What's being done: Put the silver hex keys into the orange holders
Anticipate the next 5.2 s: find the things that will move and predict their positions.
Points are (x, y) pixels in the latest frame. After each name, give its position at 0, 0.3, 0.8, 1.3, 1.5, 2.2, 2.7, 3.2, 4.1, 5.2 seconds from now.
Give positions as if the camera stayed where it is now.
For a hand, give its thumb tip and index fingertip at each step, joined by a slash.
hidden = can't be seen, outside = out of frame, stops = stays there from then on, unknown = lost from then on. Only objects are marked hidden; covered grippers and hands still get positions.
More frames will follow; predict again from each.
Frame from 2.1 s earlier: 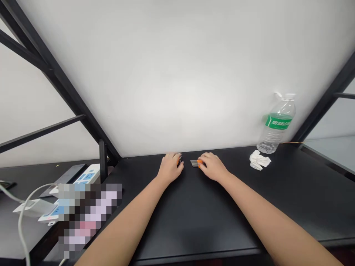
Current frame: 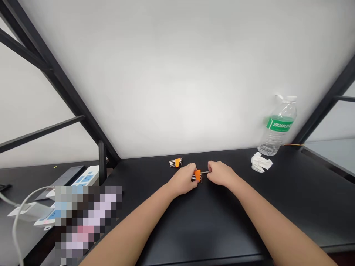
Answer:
left hand: (196, 180)/(195, 176) (196, 180)/(195, 176) (195, 181)/(195, 175) (196, 181)/(195, 175) (196, 181)/(195, 175) (196, 180)/(196, 175) (196, 181)/(196, 174) (197, 180)/(196, 175) (195, 180)/(195, 174) (201, 183)/(204, 173)
right hand: (212, 175)/(212, 173) (218, 174)/(215, 170) (208, 172)/(205, 171) (211, 175)/(208, 173) (216, 171)/(213, 169) (204, 176)/(202, 176) (206, 177)/(203, 174) (209, 177)/(208, 176) (212, 176)/(211, 176) (211, 184)/(211, 183)

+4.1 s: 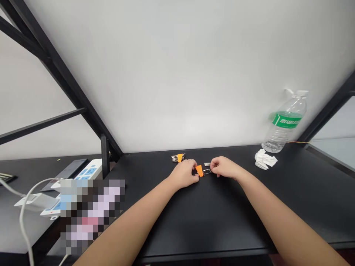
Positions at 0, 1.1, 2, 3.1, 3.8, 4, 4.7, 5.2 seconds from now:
left hand: (197, 176)/(197, 170) (203, 179)/(207, 169) (200, 178)/(199, 172) (200, 177)/(195, 170) (199, 175)/(194, 171) (199, 175)/(195, 171) (201, 177)/(195, 171) (201, 177)/(195, 171)
right hand: (215, 172)/(213, 172) (213, 180)/(213, 179) (221, 175)/(220, 175) unknown

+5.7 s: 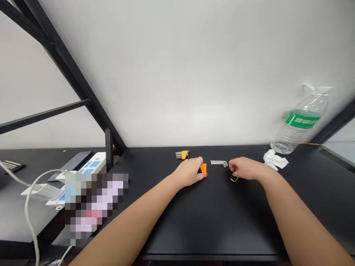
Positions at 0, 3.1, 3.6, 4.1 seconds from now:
right hand: (237, 175)/(235, 174) (211, 174)/(211, 175) (211, 175)/(209, 171) (210, 175)/(209, 171)

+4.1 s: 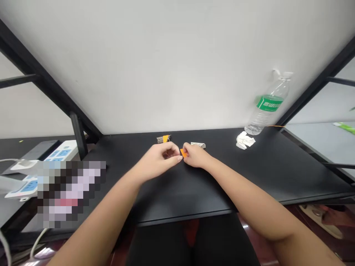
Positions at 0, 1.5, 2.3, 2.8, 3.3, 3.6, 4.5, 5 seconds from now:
small silver hex key: hidden (188, 155) (193, 147) hidden hidden hidden hidden hidden
right hand: (187, 158)/(186, 154) (193, 155)/(192, 155) (200, 150)/(199, 151) (200, 147)/(197, 144) (185, 154)/(182, 153) (196, 154)/(193, 153) (196, 146)/(196, 145) (207, 145)/(205, 147)

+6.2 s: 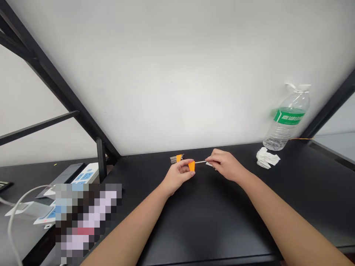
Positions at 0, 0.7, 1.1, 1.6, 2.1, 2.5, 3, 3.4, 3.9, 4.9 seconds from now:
orange hex key holder: (192, 167) (197, 173) (195, 171) (194, 171) (194, 169) (197, 172) (198, 175) (195, 174) (196, 174) (193, 172)
largest silver hex key: (202, 162) (194, 170) (193, 165) (191, 165) (191, 165) hidden hidden hidden hidden hidden
large silver hex key: hidden hidden (214, 164) (217, 161) (203, 164) (195, 169) (196, 170) (193, 170) hidden hidden
silver hex key: hidden hidden hidden hidden hidden hidden hidden (211, 165) (216, 165) (202, 169)
left hand: (195, 173)/(194, 162) (200, 181)/(200, 168) (198, 179)/(197, 163) (197, 177)/(195, 161) (196, 176)/(194, 160) (199, 180)/(198, 162) (199, 183)/(199, 162) (198, 180)/(197, 164) (198, 181)/(198, 164) (196, 180)/(196, 166)
right hand: (211, 161)/(205, 164) (206, 170)/(197, 166) (223, 165)/(223, 167) (224, 163)/(222, 162) (211, 163)/(205, 166) (205, 170)/(195, 170) (206, 165)/(204, 166) (220, 165)/(218, 168) (224, 169)/(223, 170) (208, 167)/(205, 172)

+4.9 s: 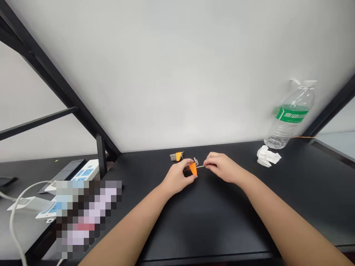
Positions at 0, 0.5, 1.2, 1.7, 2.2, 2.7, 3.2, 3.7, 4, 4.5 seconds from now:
silver hex key: (202, 166) (194, 170) hidden hidden hidden hidden hidden hidden hidden hidden
silver hex key: hidden hidden (211, 163) (213, 161) (201, 167) (194, 171) hidden hidden hidden hidden
thin silver hex key: hidden hidden hidden hidden hidden hidden (211, 164) (216, 164) (205, 165) (201, 168)
right hand: (209, 164)/(205, 169) (209, 166)/(205, 166) (221, 165)/(219, 167) (220, 168)/(218, 167) (209, 167)/(206, 171) (206, 169)/(202, 172) (220, 165)/(219, 168) (223, 169)/(223, 169) (215, 167)/(214, 169) (208, 167)/(208, 172)

